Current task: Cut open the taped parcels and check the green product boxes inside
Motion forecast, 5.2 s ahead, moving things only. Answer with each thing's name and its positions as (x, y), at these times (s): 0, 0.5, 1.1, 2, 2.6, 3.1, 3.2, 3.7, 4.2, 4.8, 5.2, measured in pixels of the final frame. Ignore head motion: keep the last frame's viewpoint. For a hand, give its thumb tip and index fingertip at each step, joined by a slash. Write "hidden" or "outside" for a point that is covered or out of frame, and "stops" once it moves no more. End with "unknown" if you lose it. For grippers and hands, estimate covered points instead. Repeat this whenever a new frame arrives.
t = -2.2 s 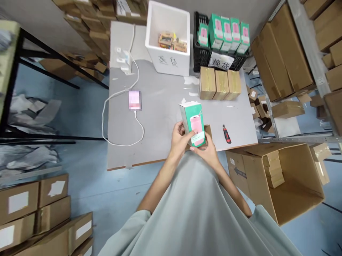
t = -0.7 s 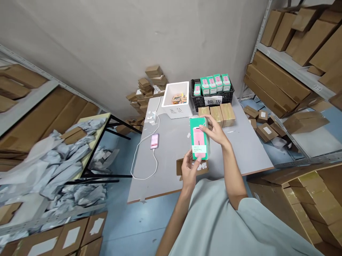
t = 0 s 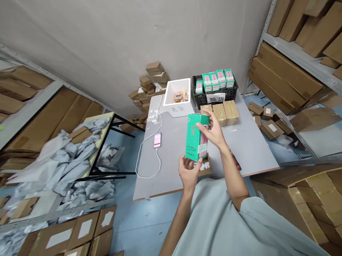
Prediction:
green product box: (197, 137) (204, 137) (198, 138) (193, 143) (187, 157) (180, 164) (178, 145) (178, 145) (186, 149) (191, 124) (193, 94)
left hand: (201, 157)/(190, 153) (199, 161)/(198, 153) (204, 158)/(186, 152) (198, 162)/(180, 156) unknown
right hand: (195, 124)/(199, 111) (206, 116)/(204, 112) (197, 123)/(202, 111) (196, 125)/(199, 116) (189, 166)/(184, 162) (182, 181)/(175, 177) (182, 155)/(179, 146) (197, 136)/(198, 137) (199, 136)/(203, 138) (195, 136)/(196, 133) (195, 100)/(196, 102)

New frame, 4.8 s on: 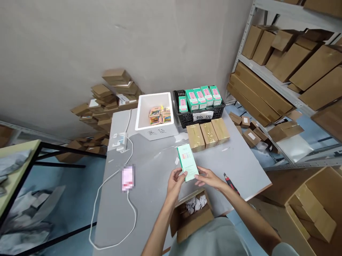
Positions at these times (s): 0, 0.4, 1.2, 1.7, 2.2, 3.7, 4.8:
green product box: (188, 162) (183, 120) (184, 98) stops
open cardboard box with crumpled paper: (191, 215) (191, 215) (191, 215) (190, 222) outside hidden hidden
left hand: (187, 171)/(182, 170) (183, 127)/(178, 127) (172, 180)/(167, 182) (175, 223)/(174, 223) outside unknown
right hand: (194, 176)/(191, 167) (186, 126)/(185, 126) (212, 178)/(210, 180) (199, 208)/(199, 202) outside unknown

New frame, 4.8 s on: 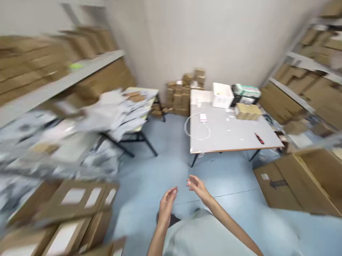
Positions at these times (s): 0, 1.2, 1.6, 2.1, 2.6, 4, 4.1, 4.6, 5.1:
taped cardboard parcel: (255, 112) (255, 112) (255, 112) (252, 108) (265, 119) (235, 132) (235, 130) (234, 129) (233, 129)
left hand: (177, 189)/(176, 188) (254, 116)/(249, 119) (256, 110)/(250, 114) (253, 111)/(246, 116) (243, 115)/(238, 119) (230, 132)/(227, 134) (229, 131)/(226, 133) (226, 125)/(224, 128) (225, 126)/(221, 129)
right hand: (187, 183)/(188, 177) (260, 128)/(260, 130) (253, 109)/(255, 109) (249, 112)/(252, 110) (265, 121)/(266, 121) (240, 137)/(241, 128) (240, 134)/(241, 128) (238, 127)/(237, 128) (238, 127)/(235, 129)

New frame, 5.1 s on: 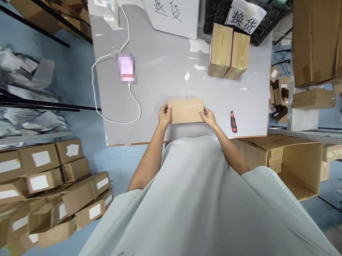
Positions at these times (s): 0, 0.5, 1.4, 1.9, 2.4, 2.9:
left hand: (171, 103)/(170, 104) (160, 116)/(171, 118) (164, 116)/(169, 117) (176, 123)/(177, 119) (172, 117)/(172, 117) (166, 118)/(173, 118)
right hand: (196, 109)/(197, 107) (196, 124)/(198, 119) (209, 110)/(205, 113) (200, 121)/(201, 116) (200, 116)/(204, 124) (199, 128)/(202, 119)

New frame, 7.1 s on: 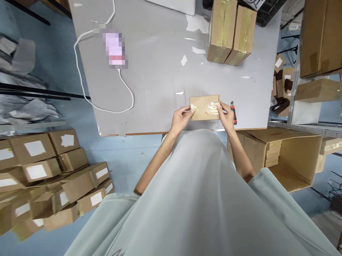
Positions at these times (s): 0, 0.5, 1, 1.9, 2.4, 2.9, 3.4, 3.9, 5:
taped cardboard parcel: (205, 107) (185, 106) (205, 107) (194, 107) (194, 107) (194, 107) (194, 107) (194, 107) (191, 106)
taped cardboard parcel: (222, 31) (222, 31) (222, 31) (222, 31) (225, 37) (237, 40) stops
taped cardboard parcel: (242, 35) (242, 35) (242, 35) (242, 35) (250, 38) (258, 41) stops
red and black utility knife: (234, 112) (234, 112) (234, 112) (234, 112) (234, 112) (234, 112) (233, 110) (215, 91) (162, 100)
left hand: (195, 108)/(193, 108) (175, 107)/(172, 105) (186, 108)/(182, 108) (185, 83)/(172, 70) (220, 53)/(213, 44) (227, 59)/(216, 48) (176, 116)/(161, 97) (181, 107)/(176, 96) (187, 117)/(184, 94)
right hand: (217, 104)/(215, 100) (197, 106)/(195, 102) (224, 106)/(223, 100) (230, 69)/(239, 74) unknown

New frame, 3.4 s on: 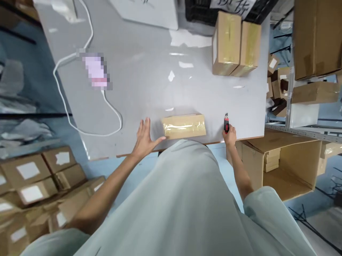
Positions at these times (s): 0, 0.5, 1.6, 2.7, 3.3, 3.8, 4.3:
taped cardboard parcel: (184, 126) (184, 125) (181, 126) (184, 127) (193, 127) (201, 126) (201, 127)
red and black utility knife: (227, 124) (203, 114) (143, 131) (221, 125) (229, 132) (221, 128) (196, 142)
left hand: (165, 138)/(149, 118) (171, 126)/(166, 112) (177, 138)/(173, 113) (177, 130)/(164, 113) (205, 136)/(206, 111) (200, 142)/(186, 118) (187, 122)/(186, 120)
right hand: (224, 131)/(228, 125) (210, 114)/(211, 111) (178, 130)/(177, 127) (223, 122)/(223, 120) (221, 123)/(222, 127) (217, 124)/(216, 125) (201, 138)/(199, 125)

